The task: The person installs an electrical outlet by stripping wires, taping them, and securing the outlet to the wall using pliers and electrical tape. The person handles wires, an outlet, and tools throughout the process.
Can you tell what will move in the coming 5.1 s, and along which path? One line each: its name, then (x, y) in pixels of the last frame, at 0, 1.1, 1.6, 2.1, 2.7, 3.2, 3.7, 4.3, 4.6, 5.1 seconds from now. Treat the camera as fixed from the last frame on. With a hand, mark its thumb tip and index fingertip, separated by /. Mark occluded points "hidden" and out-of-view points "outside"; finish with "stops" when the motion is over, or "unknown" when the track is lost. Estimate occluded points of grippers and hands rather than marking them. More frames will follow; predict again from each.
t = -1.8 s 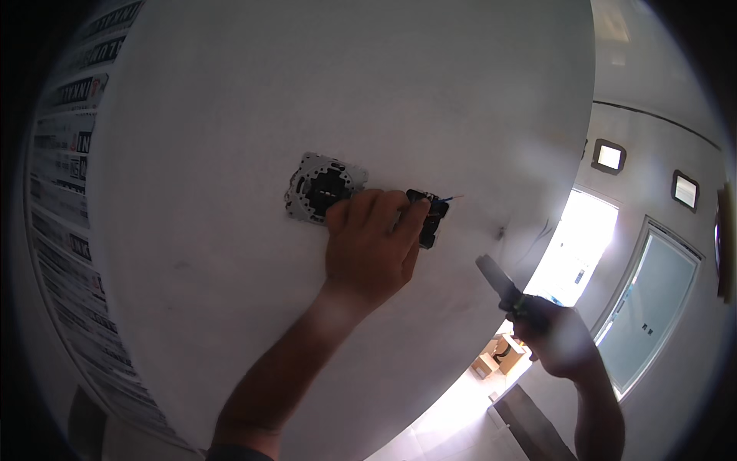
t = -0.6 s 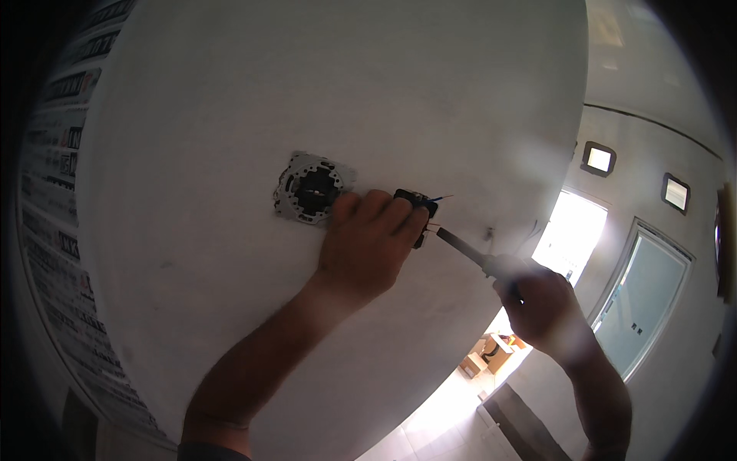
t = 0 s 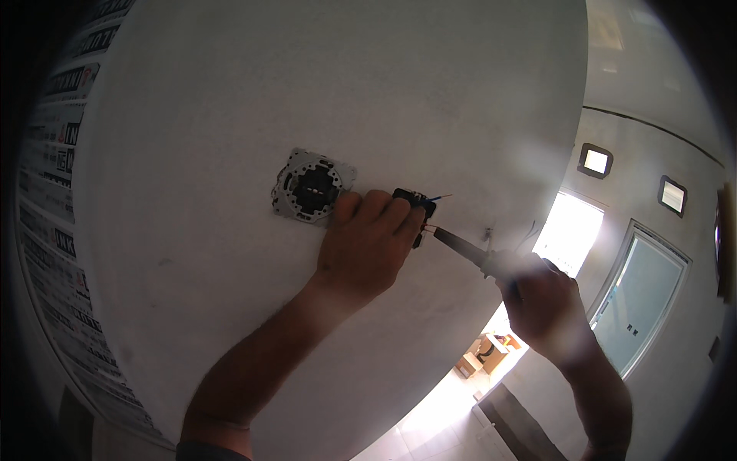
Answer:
green and black pliers: (485, 260) (476, 262) (470, 272) (466, 271) (465, 282) (466, 267) (454, 277) (448, 282) (445, 274) (447, 287)
short junction box wires with copper ends: (425, 228) (419, 231) (418, 232) (417, 230) (418, 232) (412, 228) (406, 227) stops
left hand: (410, 233)/(416, 214) (404, 235)/(412, 221) (401, 237)/(410, 222) (400, 235)/(411, 220) (402, 233)/(411, 220) (399, 231)/(409, 216) (396, 230)/(406, 216) stops
right hand: (512, 282)/(509, 280) (491, 285)/(483, 267) (474, 308)/(476, 291) (477, 315)/(482, 265) (479, 288)/(459, 302) (485, 300)/(493, 268) (468, 321)/(453, 317) (462, 313)/(450, 300) (458, 303)/(450, 294) (452, 324)/(438, 316)

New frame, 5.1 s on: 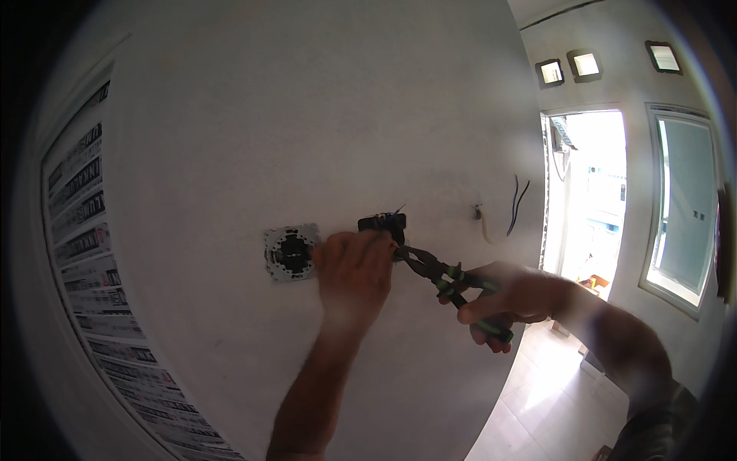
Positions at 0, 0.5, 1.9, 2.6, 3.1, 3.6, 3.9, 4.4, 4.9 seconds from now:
green and black pliers: (450, 282) (457, 267) hidden hidden hidden (516, 356) (466, 286) (453, 277) (448, 283)
short junction box wires with copper ends: (396, 245) (395, 242) (376, 242) (376, 242) (376, 242) (397, 239) (395, 245) stops
left hand: (388, 247)/(387, 235) (389, 246)/(387, 235) (394, 449)/(391, 445) outside (372, 423)/(366, 419) (386, 255)/(386, 236) (387, 248)/(384, 232) (385, 248)/(386, 237) (385, 248)/(387, 239)
right hand: (461, 317)/(457, 310) (483, 289)/(475, 249) outside outside outside (517, 378)/(508, 367) (475, 311)/(475, 306) (463, 298)/(466, 297) (456, 320)/(460, 297)

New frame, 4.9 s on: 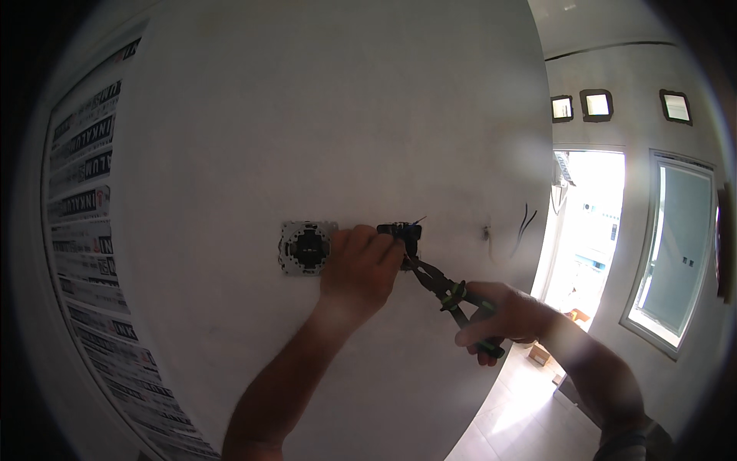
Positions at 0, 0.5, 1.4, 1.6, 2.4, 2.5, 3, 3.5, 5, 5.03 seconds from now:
right hand: (458, 332)/(461, 311) (463, 334)/(468, 292) (464, 323)/(449, 319) (470, 318)/(464, 315) (455, 318)/(455, 324) (455, 331)/(455, 326) (470, 329)/(471, 325) (458, 314)/(454, 318) (464, 339)/(458, 317) (465, 337)/(461, 310)

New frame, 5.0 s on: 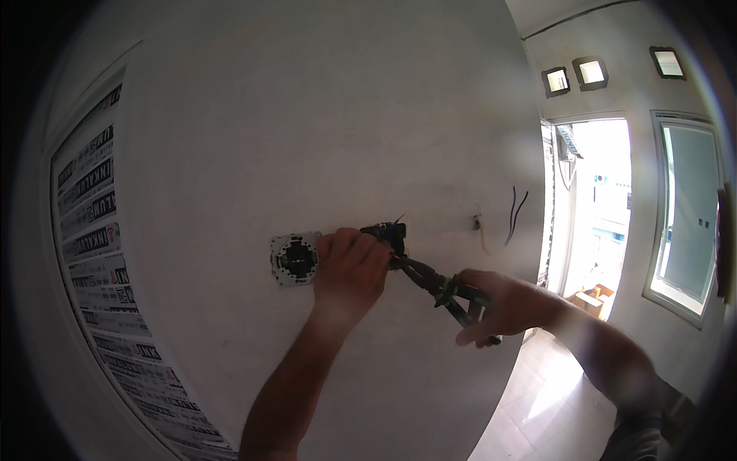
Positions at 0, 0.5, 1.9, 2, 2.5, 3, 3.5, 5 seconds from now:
green and black pliers: (446, 292) (453, 266) (453, 277) (451, 277) (447, 288) (444, 265) (438, 263) (415, 304)
short junction box wires with copper ends: (394, 257) (397, 248) (397, 250) (394, 249) (393, 250) (398, 240) (405, 239) (392, 245)
left hand: (388, 253)/(385, 250) (389, 249)/(385, 244) (390, 249)/(386, 245) (388, 249)/(385, 244) (387, 249)/(385, 243) (394, 237)/(385, 243) (398, 239)/(390, 243) (382, 246)/(383, 238)
right hand: (463, 327)/(459, 300) (483, 290)/(475, 251) (467, 298)/(465, 303) (464, 298)/(463, 303) (465, 306)/(448, 309) (447, 293)/(440, 283) (436, 290)/(434, 284) (431, 329)/(395, 319)

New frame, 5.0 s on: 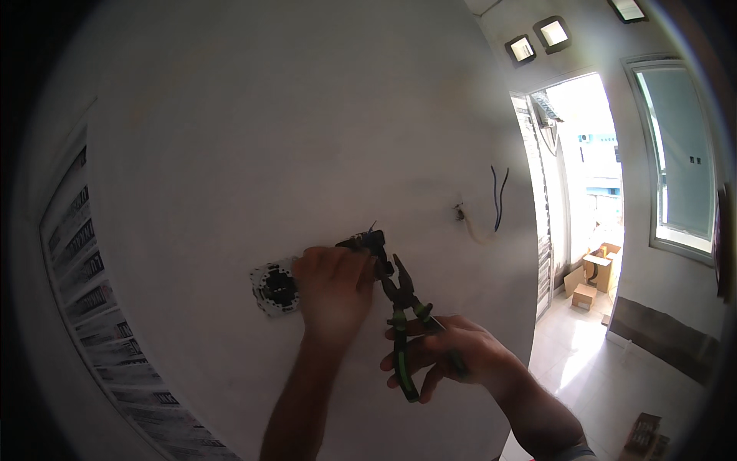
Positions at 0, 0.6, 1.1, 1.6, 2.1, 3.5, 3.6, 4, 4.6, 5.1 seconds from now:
green and black pliers: (410, 316) (519, 401) (514, 432) (494, 450) hidden outside outside outside outside (563, 376)
short junction box wires with copper ends: (375, 258) (367, 254) (358, 257) (351, 261) (349, 262) (366, 259) stops
white cable with blue and black wires: (496, 228) (496, 228) (496, 228) (496, 228) (496, 228) (496, 228) (496, 228) (496, 228) (496, 228) (487, 216)
left hand: (366, 262)/(364, 254) (348, 262)/(335, 267) (345, 270)/(263, 240) (342, 267)/(253, 239) (343, 280)/(254, 240) (316, 275)/(300, 263) (319, 264)/(299, 259) (387, 367)/(372, 356) (446, 428)/(441, 426) (493, 194)/(476, 190)
right hand: (430, 341)/(393, 335) (530, 406)/(507, 411) (533, 443)/(522, 448) outside outside outside outside outside outside (566, 395)/(555, 386)

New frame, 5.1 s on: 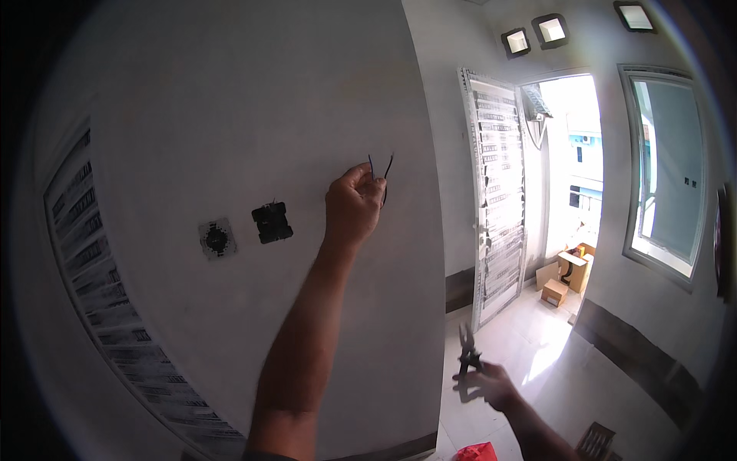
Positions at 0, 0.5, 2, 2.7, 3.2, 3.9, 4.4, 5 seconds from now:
green and black pliers: (469, 357) (455, 223) (418, 205) (439, 231) (414, 204) (413, 203) (466, 217) outside
left hand: (380, 178)/(373, 174) (395, 183)/(396, 192) (393, 189)/(393, 200) (381, 188)/(385, 194) (386, 193)/(387, 204) (388, 194)/(389, 203) (376, 181)/(378, 185) (342, 381)/(342, 371)
right hand: (468, 376)/(462, 365) (457, 247)/(447, 237) (420, 218)/(426, 230) (444, 246)/(446, 251) (424, 220)/(417, 211) (415, 210)/(429, 212) (435, 183)/(443, 197) outside

